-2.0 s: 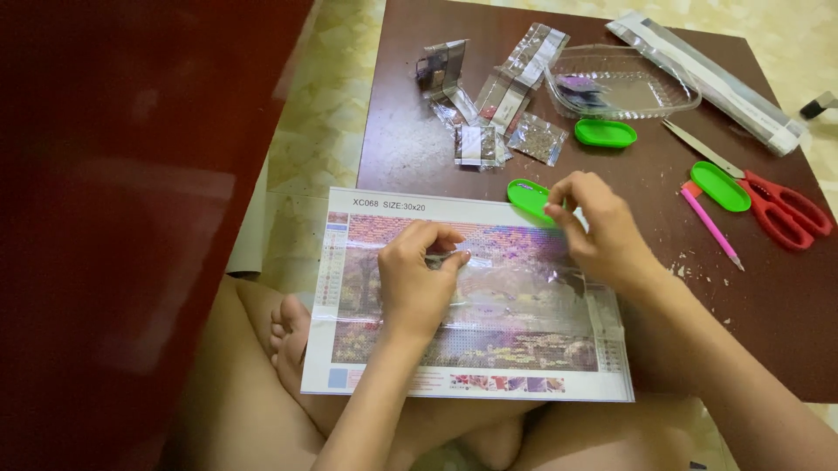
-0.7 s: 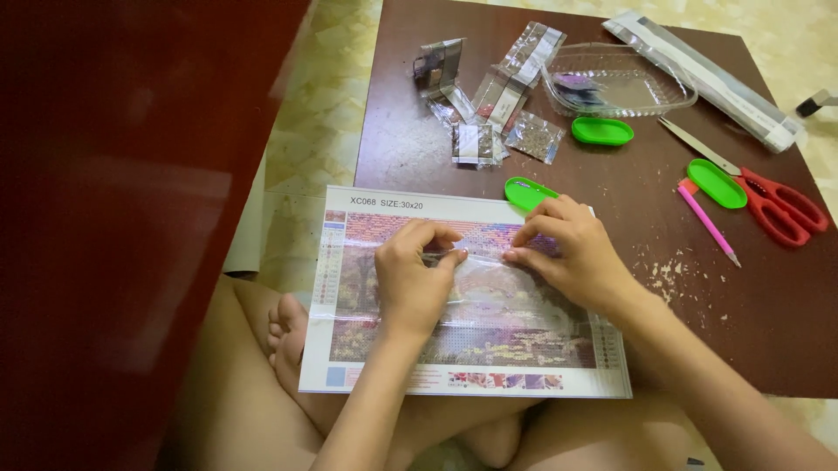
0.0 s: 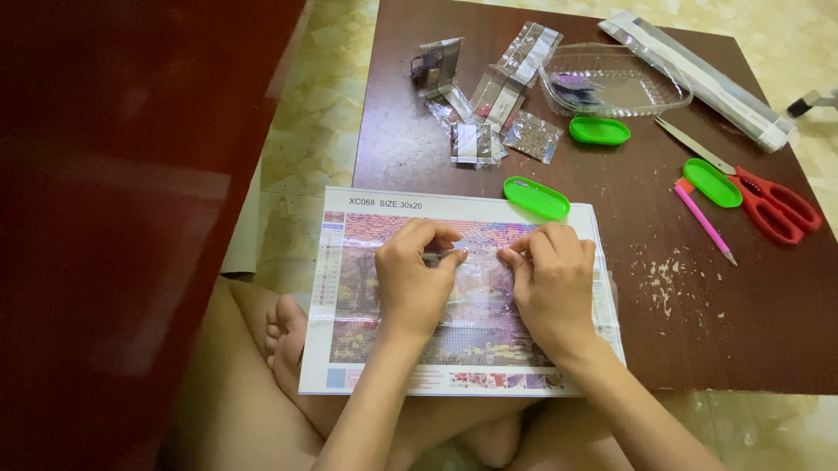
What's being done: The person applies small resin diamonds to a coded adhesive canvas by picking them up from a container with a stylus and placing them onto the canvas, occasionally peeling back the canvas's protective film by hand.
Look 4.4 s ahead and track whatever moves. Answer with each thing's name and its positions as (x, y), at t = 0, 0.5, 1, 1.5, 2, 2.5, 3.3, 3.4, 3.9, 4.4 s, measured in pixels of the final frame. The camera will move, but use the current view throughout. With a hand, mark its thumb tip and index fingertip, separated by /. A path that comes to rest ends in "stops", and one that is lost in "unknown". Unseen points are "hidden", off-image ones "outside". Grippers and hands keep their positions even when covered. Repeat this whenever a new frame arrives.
pink stylus pen: (704, 224) (704, 224) (704, 224) (704, 224) (704, 224) (704, 224) (704, 224) (704, 224) (690, 240) (655, 211)
right hand: (499, 249)/(513, 256) (498, 249)/(518, 256) (548, 201)/(554, 196) (568, 198)/(578, 204) (578, 196)/(593, 207) (534, 246)/(539, 242) (697, 221)/(706, 215) (706, 227)/(738, 218) (691, 246)/(712, 278) (615, 219)/(608, 218)

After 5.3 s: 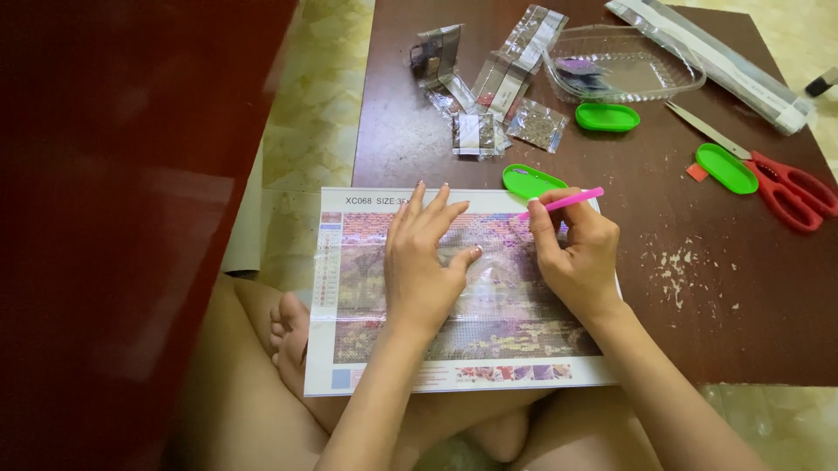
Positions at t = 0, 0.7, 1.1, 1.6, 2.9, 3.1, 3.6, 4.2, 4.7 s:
pink stylus pen: (558, 204) (563, 204) (552, 207) (551, 209) (543, 214) (542, 216) (531, 227) (542, 217) (542, 217)
left hand: (479, 254)/(468, 205) (481, 256)/(468, 207) (478, 252)/(481, 230) (479, 252)/(475, 225) (478, 254)/(466, 215) (478, 254)/(466, 216) (478, 253)/(464, 216) (478, 254)/(459, 212) (478, 254)/(452, 204)
right hand: (534, 201)/(535, 207) (538, 204)/(535, 209) (529, 206)/(526, 215) (527, 211)/(524, 217) (520, 213)/(521, 218) (521, 212)/(523, 217) (510, 220)/(512, 222) (524, 214)/(525, 220) (523, 214)/(524, 220)

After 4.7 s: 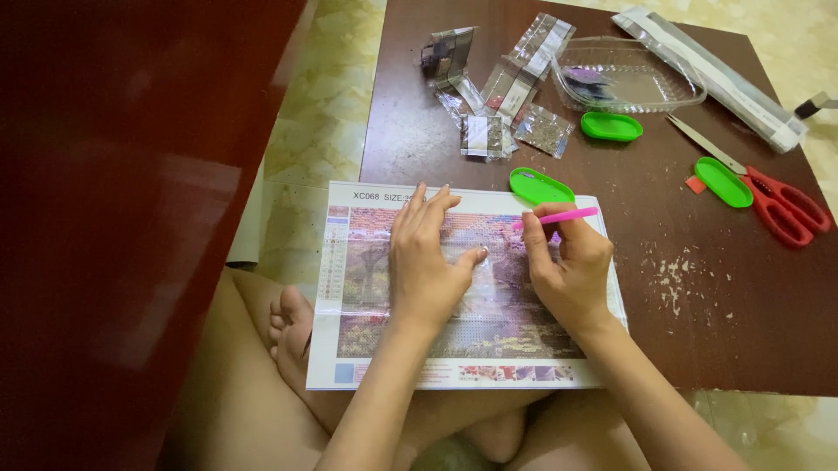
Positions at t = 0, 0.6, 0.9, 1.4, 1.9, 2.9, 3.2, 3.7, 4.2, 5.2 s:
pink stylus pen: (555, 217) (546, 205) (526, 196) (507, 200) (494, 201) (493, 204) (495, 204) (554, 188) (545, 203) (536, 207)
right hand: (530, 215)/(530, 221) (516, 204)/(514, 208) (501, 197)/(498, 202) (479, 201)/(478, 204) (467, 201)/(467, 207) (465, 205)/(465, 208) (467, 204)/(467, 207) (528, 181)/(522, 185) (518, 201)/(517, 210) (511, 206)/(509, 214)

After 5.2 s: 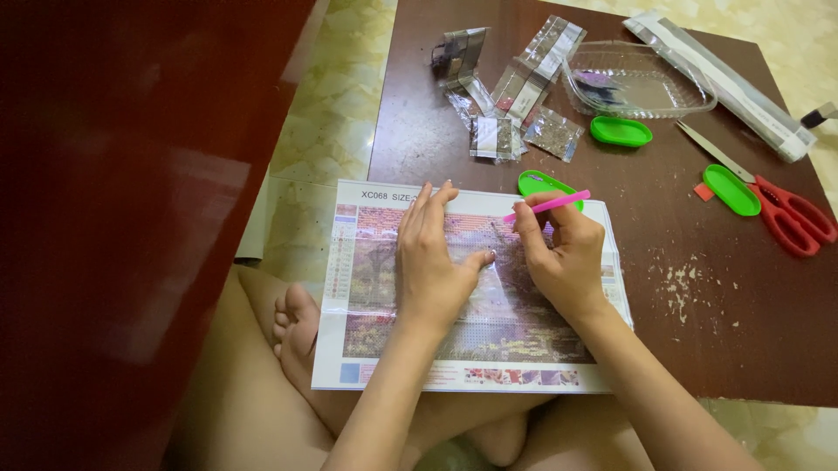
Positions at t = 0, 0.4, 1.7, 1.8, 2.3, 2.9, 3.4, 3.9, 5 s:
pink stylus pen: (546, 205) (554, 204) (555, 205) (553, 204) (549, 205) (550, 205) (550, 204) (551, 208) (505, 202)
left hand: (490, 258)/(456, 195) (490, 259)/(457, 195) (484, 253)/(475, 194) (484, 253)/(472, 192) (486, 255)/(468, 193) (486, 256)/(470, 194) (486, 255)/(470, 194) (485, 259)/(448, 186) (482, 262)/(448, 188)
right hand: (520, 204)/(518, 212) (528, 201)/(527, 208) (530, 201)/(528, 209) (529, 202)/(527, 211) (524, 205)/(523, 211) (527, 201)/(524, 207) (526, 203)/(525, 209) (526, 205)/(525, 212) (480, 202)/(478, 208)

